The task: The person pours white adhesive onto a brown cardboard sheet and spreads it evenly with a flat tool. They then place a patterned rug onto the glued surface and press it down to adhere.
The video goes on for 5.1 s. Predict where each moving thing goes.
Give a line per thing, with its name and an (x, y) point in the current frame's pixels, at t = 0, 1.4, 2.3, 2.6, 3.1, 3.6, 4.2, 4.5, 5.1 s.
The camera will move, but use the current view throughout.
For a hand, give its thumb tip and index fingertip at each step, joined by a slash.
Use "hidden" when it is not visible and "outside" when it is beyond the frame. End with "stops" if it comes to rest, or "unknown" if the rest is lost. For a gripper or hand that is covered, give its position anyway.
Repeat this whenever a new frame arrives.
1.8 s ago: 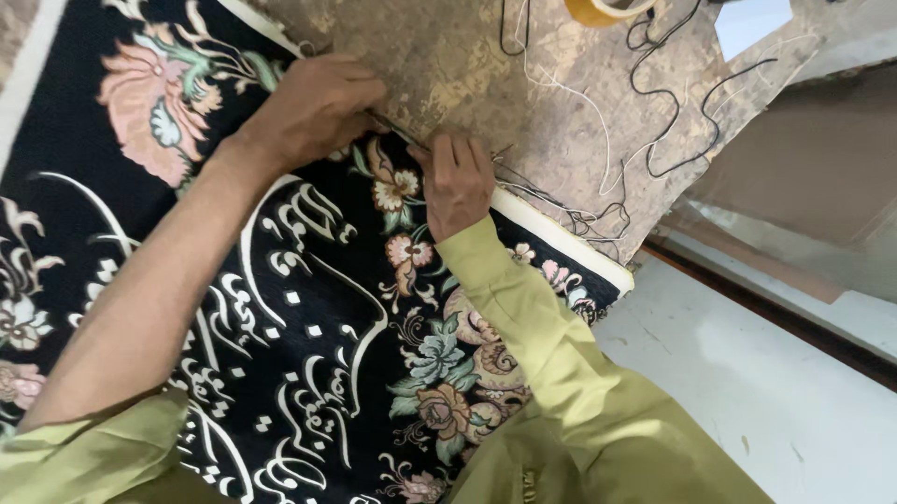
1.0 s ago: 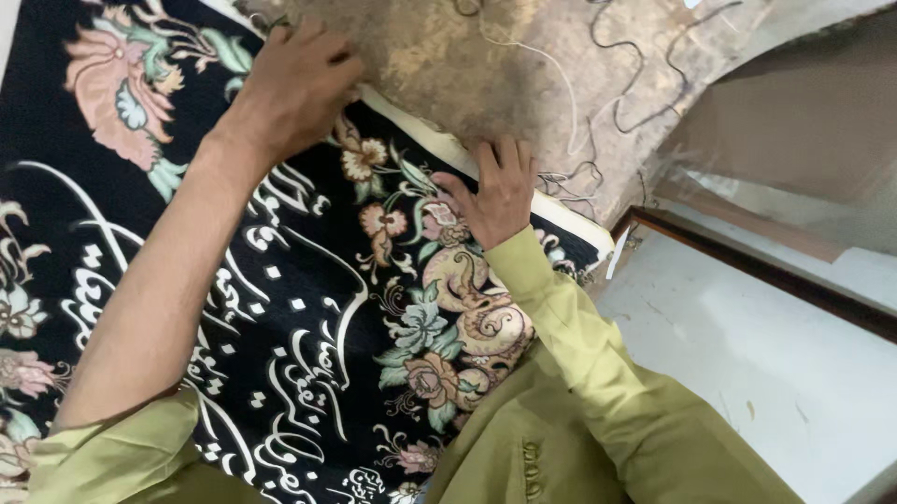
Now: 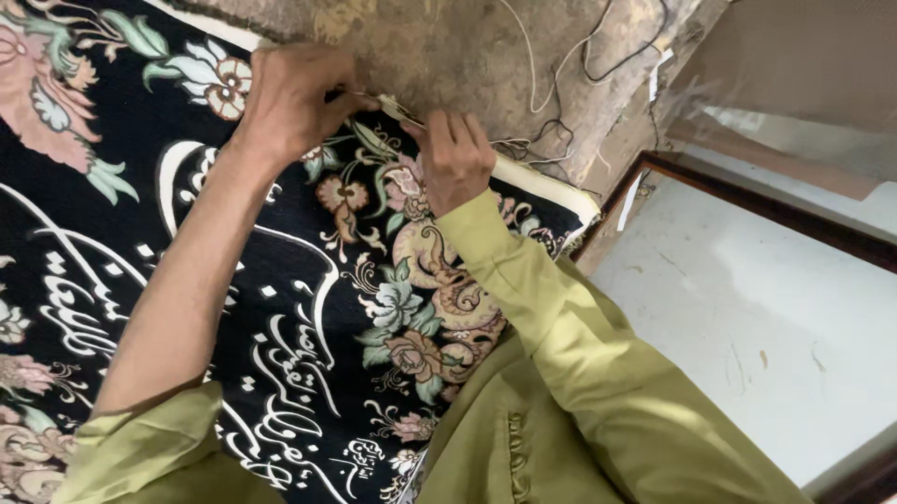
black floral rug with white calligraphy: (126, 315) (140, 305) (144, 291) (136, 295) (161, 298) (154, 301) (161, 309) (159, 304) (147, 297)
left hand: (374, 92)/(350, 90) (432, 137)/(407, 129) (472, 158)/(463, 146) (468, 144)/(450, 150) (490, 164)/(489, 141) (501, 167)/(497, 157) (476, 164)/(484, 174) (511, 174)/(503, 165) (434, 191)/(391, 160)
right hand: (409, 124)/(432, 128) (468, 158)/(490, 154) (516, 185)/(536, 178) (530, 185)/(543, 182) (537, 185)/(564, 167) (526, 199)/(555, 174) (552, 205)/(561, 197) (537, 189)/(554, 180) (540, 154)/(552, 147)

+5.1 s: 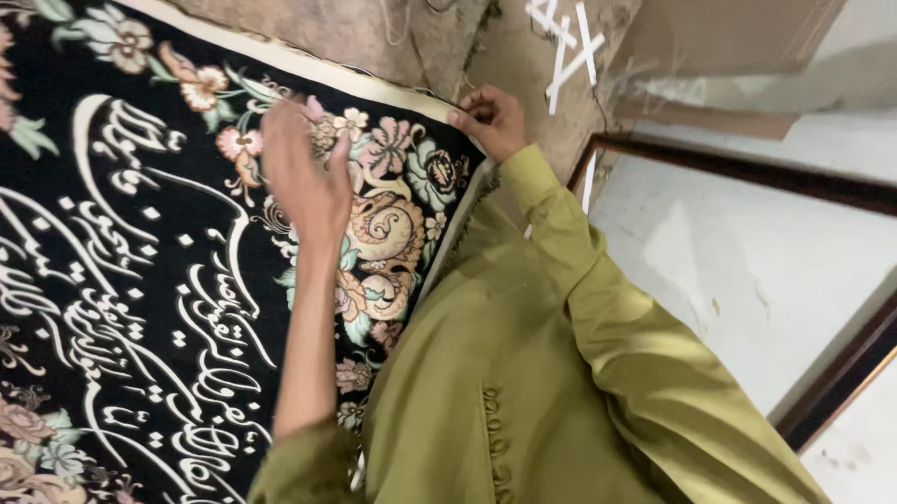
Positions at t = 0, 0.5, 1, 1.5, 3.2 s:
black floral rug with white calligraphy: (91, 266) (120, 309) (150, 310) (140, 336) (144, 310)
left hand: (344, 144)/(299, 117) (296, 349)/(251, 389) (471, 116)/(404, 86) (269, 240)/(210, 280) (80, 348)/(27, 410)
right hand: (451, 115)/(462, 108) (467, 109)/(480, 101) (466, 98)/(467, 101) (440, 208)/(404, 178) (338, 264)/(300, 223)

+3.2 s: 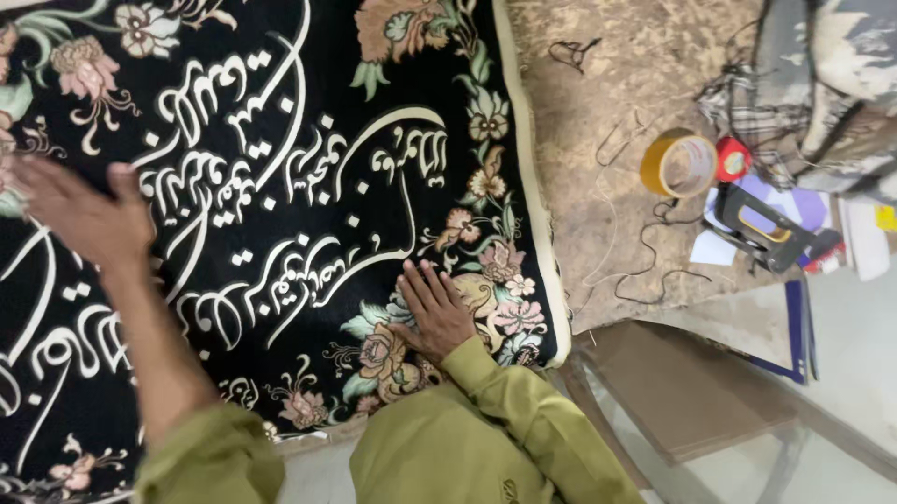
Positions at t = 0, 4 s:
left hand: (131, 155)/(4, 140) (409, 125)/(381, 87)
right hand: (388, 322)/(401, 272) outside

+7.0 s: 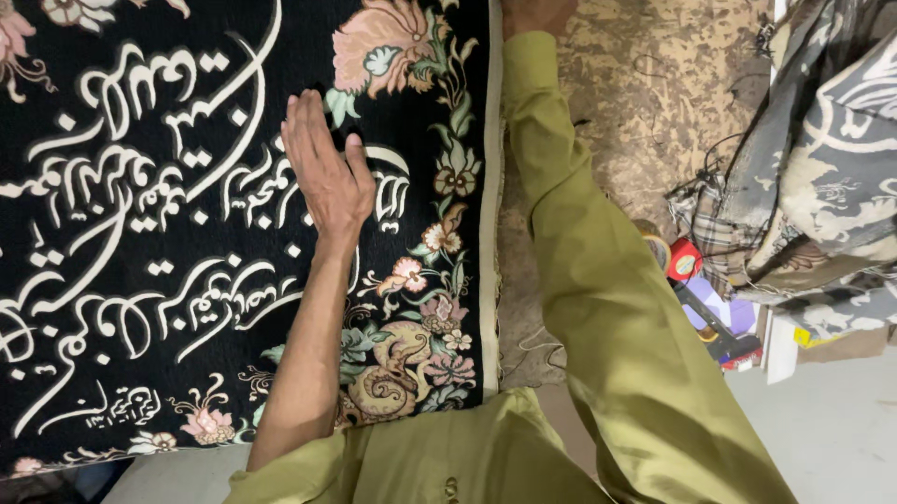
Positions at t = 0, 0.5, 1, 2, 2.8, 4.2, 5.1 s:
left hand: (353, 131)/(312, 90) (357, 116)/(311, 72) (387, 135)/(325, 72) (338, 355)/(300, 325) (341, 345)/(303, 316) (60, 377)/(53, 361) outside

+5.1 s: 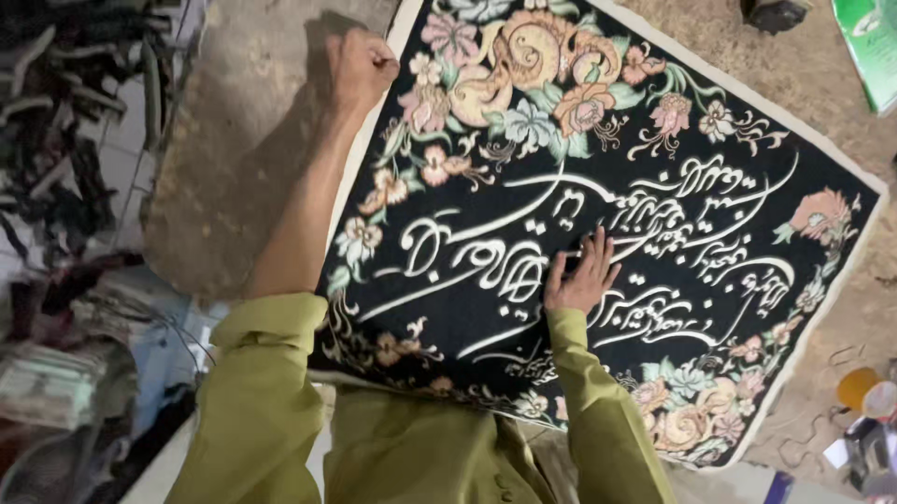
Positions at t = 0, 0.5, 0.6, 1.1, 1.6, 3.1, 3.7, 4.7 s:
right hand: (561, 253)/(585, 236) (561, 261)/(584, 247) (562, 261)/(585, 247) (566, 257)/(588, 245) (573, 248)/(596, 234) (540, 236)/(576, 218) (494, 219)/(524, 183) (393, 139)/(429, 97)

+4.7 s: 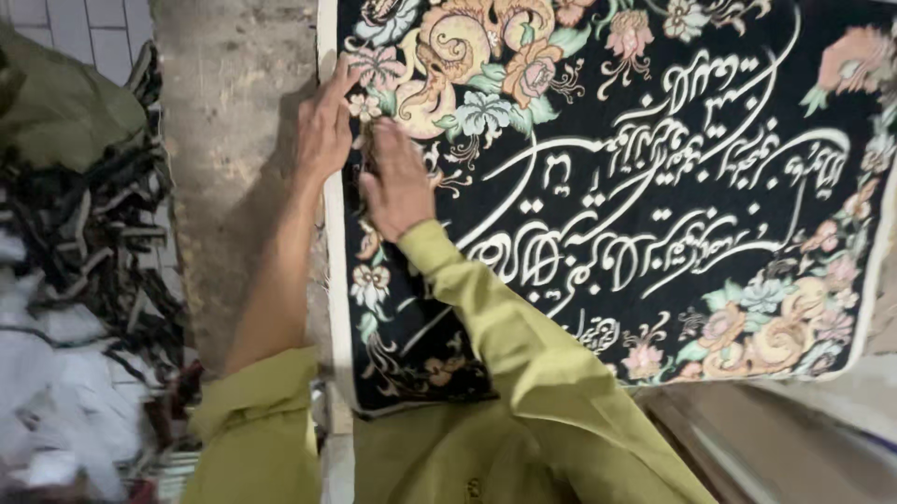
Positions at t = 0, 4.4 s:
black floral rug with white calligraphy: (610, 168) (596, 193)
left hand: (352, 84)/(348, 29) (324, 120)/(320, 84)
right hand: (365, 178)/(382, 125) (597, 64)/(644, 12)

